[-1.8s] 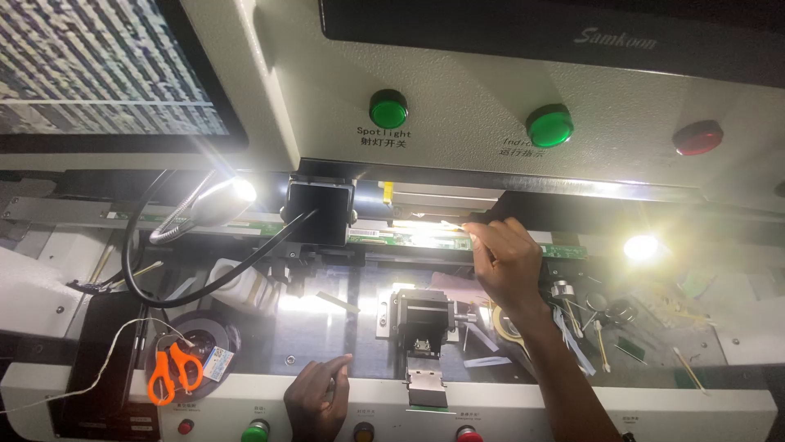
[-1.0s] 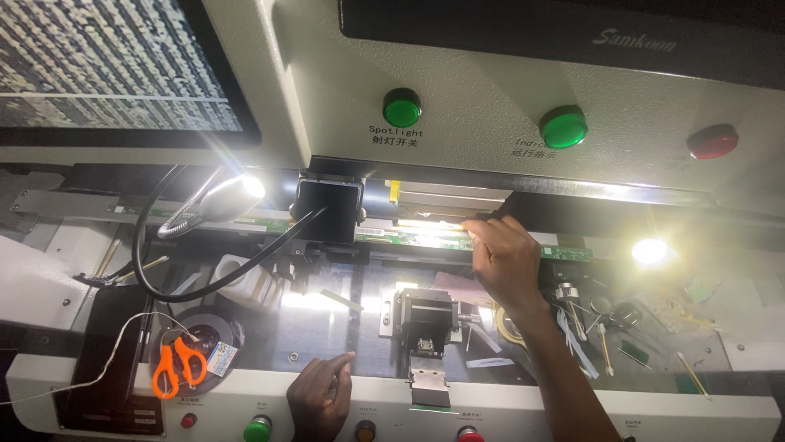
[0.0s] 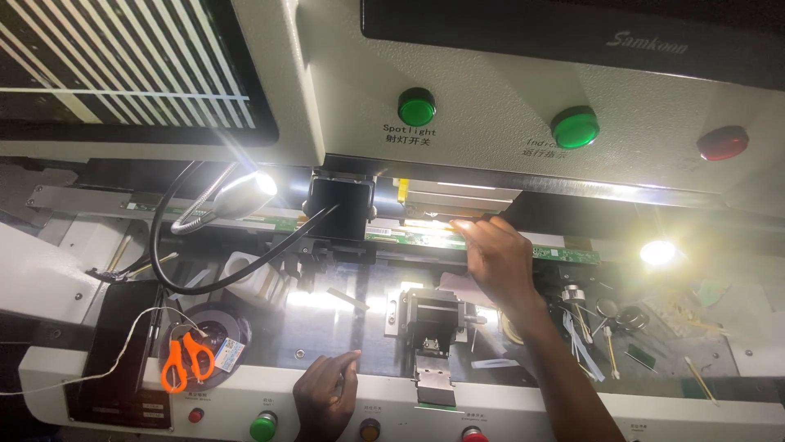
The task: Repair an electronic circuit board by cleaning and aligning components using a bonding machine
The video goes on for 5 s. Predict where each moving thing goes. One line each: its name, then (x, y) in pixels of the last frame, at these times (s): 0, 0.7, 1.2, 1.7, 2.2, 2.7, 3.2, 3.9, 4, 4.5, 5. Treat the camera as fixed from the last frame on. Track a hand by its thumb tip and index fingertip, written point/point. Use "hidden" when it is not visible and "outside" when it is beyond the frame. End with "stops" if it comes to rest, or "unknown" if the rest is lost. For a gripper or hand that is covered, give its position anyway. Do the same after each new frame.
wooden cotton swab: (444, 220) (442, 222) (441, 222) (443, 222) (444, 222) (452, 224) (459, 226) (460, 227) (459, 227) (448, 225) (438, 225)
right hand: (476, 235)/(455, 226) (478, 238)/(453, 227) (471, 237)/(452, 228) (478, 237)/(455, 228) (474, 233)/(455, 227) (489, 240)/(466, 228) (499, 242)/(476, 229) (493, 242)/(475, 231) (490, 239)/(473, 232) (473, 233)/(459, 229) (459, 235)/(448, 237)

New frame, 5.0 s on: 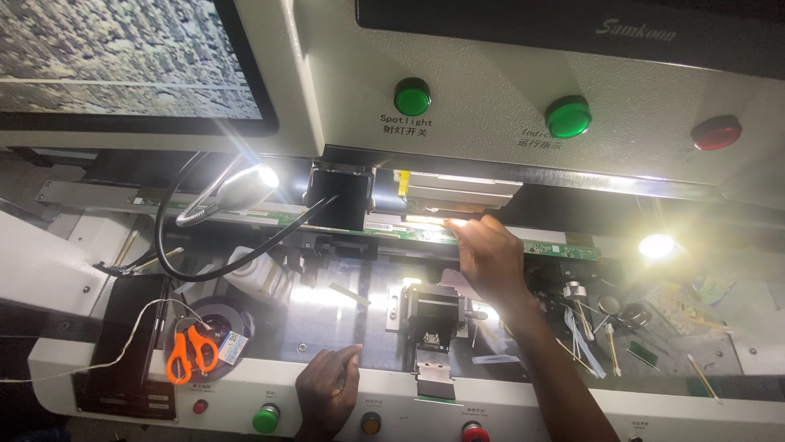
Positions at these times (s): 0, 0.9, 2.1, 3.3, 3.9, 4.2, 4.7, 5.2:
wooden cotton swab: (439, 220) (462, 232) (376, 412) (393, 379) (485, 249) (462, 230) stops
white plastic bottle: (260, 275) (260, 275) (327, 394) (317, 361) (255, 291) (258, 290) stops
left hand: (350, 355)/(360, 350) (291, 330)/(268, 314) (328, 427)/(330, 391) (329, 382)/(301, 347) (273, 302)/(232, 279) (285, 310)/(214, 288) (335, 364)/(326, 344) (338, 360)/(339, 347)
right hand: (460, 229)/(449, 231) (487, 248)/(472, 236) (394, 415)/(363, 419) (420, 377)/(409, 390) (504, 255)/(497, 252) (484, 238)/(469, 236) stops

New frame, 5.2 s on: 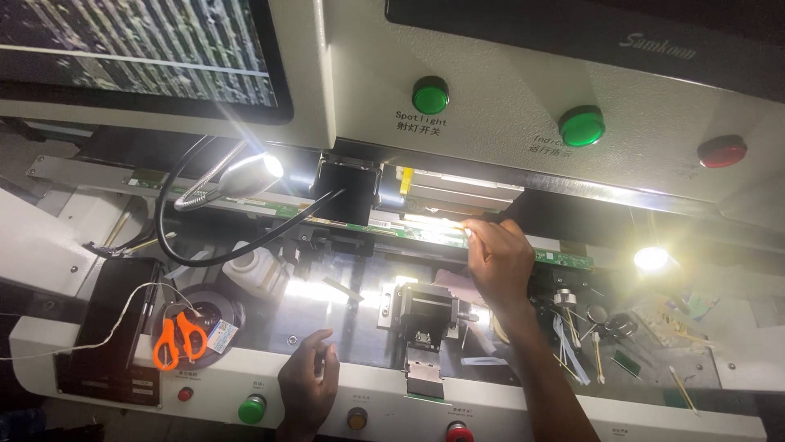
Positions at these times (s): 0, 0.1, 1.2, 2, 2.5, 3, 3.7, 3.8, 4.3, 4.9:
wooden cotton swab: (455, 223) (446, 222) (439, 218) (454, 221) (452, 222) (451, 222) (449, 221) (435, 218) (462, 224) (429, 217)
left hand: (329, 348)/(331, 335) (329, 348)/(331, 335) (329, 348)/(331, 337) (329, 349)/(332, 337) (329, 348)/(333, 337) (329, 348)/(333, 337) (329, 347)/(334, 338) (330, 348)/(333, 338) (337, 350)/(338, 337) (339, 351)/(346, 343)
right hand: (477, 231)/(461, 228) (465, 229)/(454, 225) (456, 226)/(445, 225) (479, 227)/(466, 226) (480, 233)/(466, 227) (476, 229)/(465, 227) (468, 229)/(462, 228) (449, 225)/(451, 238) (491, 235)/(478, 229) (445, 227)/(438, 227)

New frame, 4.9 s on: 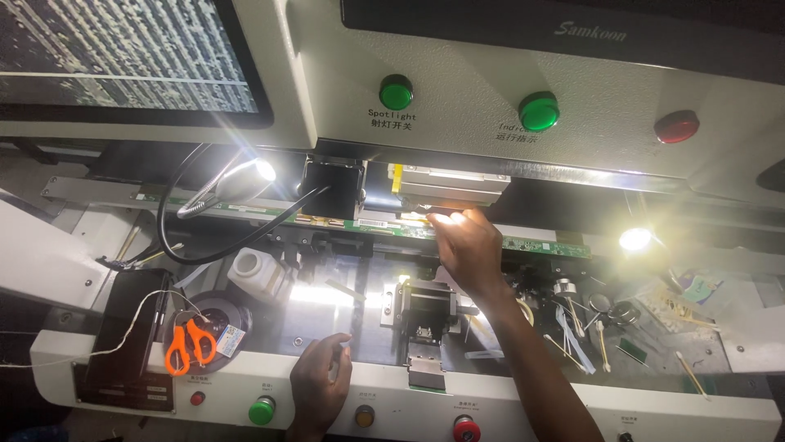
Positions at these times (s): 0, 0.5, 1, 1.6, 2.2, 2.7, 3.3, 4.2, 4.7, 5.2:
wooden cotton swab: (423, 214) (436, 218) (458, 221) (511, 331) (470, 330) (457, 327) (452, 324) (450, 325) stops
left hand: (343, 348)/(349, 340) (342, 350)/(350, 340) (360, 360)/(362, 340) (413, 363)/(412, 340) (425, 353)/(421, 336) stops
right hand: (440, 223)/(432, 223) (449, 221)/(453, 236) (488, 232)/(473, 224) (521, 342)/(513, 336) (482, 340)/(480, 347) (477, 330)/(472, 329) (472, 325)/(470, 326) (467, 321)/(464, 325) (463, 319)/(460, 324) (462, 323)/(457, 323)

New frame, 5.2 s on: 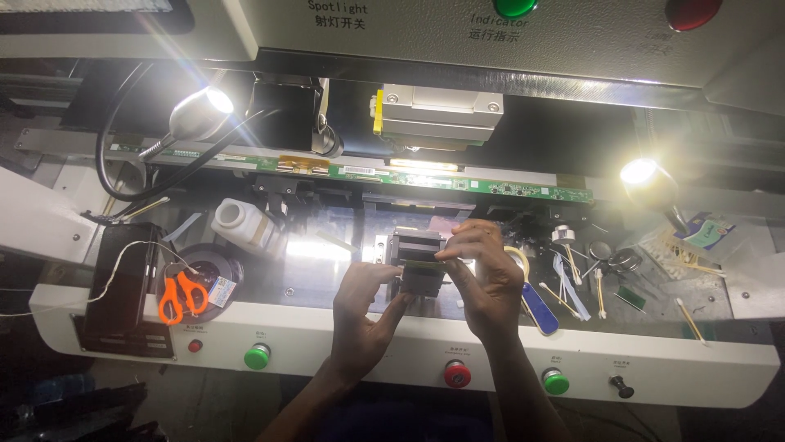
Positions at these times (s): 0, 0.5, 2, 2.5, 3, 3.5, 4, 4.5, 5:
wooden cotton swab: (427, 260) (424, 257) (444, 226) hidden hidden hidden hidden hidden hidden
black and silver hinged alignment clamp: (420, 264) (418, 264) (411, 265) (424, 253) (424, 245) (419, 236) (419, 230) stops
left hand: (409, 291)/(405, 276) (408, 292)/(404, 276) (405, 293)/(397, 276) (410, 275)/(404, 265) (414, 262)/(406, 256) (406, 217)/(409, 232) (409, 206)/(414, 218) stops
right hand: (444, 258)/(439, 258) (435, 251)/(432, 253) (458, 232)/(454, 236) (539, 413)/(540, 417) (498, 368)/(495, 397) (444, 225)/(431, 232) (433, 204)/(428, 215) (431, 201)/(427, 209) (430, 202)/(424, 208)

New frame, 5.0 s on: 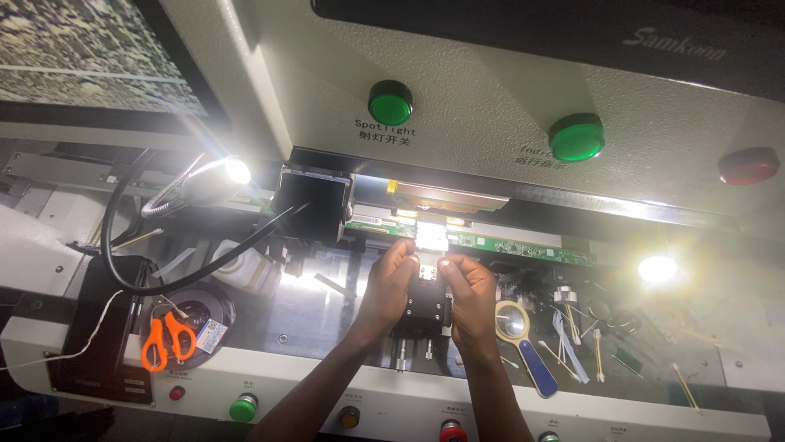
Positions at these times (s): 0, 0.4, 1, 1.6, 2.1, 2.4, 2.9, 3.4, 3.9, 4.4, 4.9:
right hand: (440, 261)/(433, 266) (437, 261)/(431, 269) (437, 262)/(432, 271) (437, 262)/(433, 269) (437, 263)/(433, 270) (437, 263)/(433, 270) (440, 262)/(435, 271) (439, 264)/(435, 273) (442, 263)/(436, 274) (407, 375)/(409, 375) (407, 365)/(391, 368)

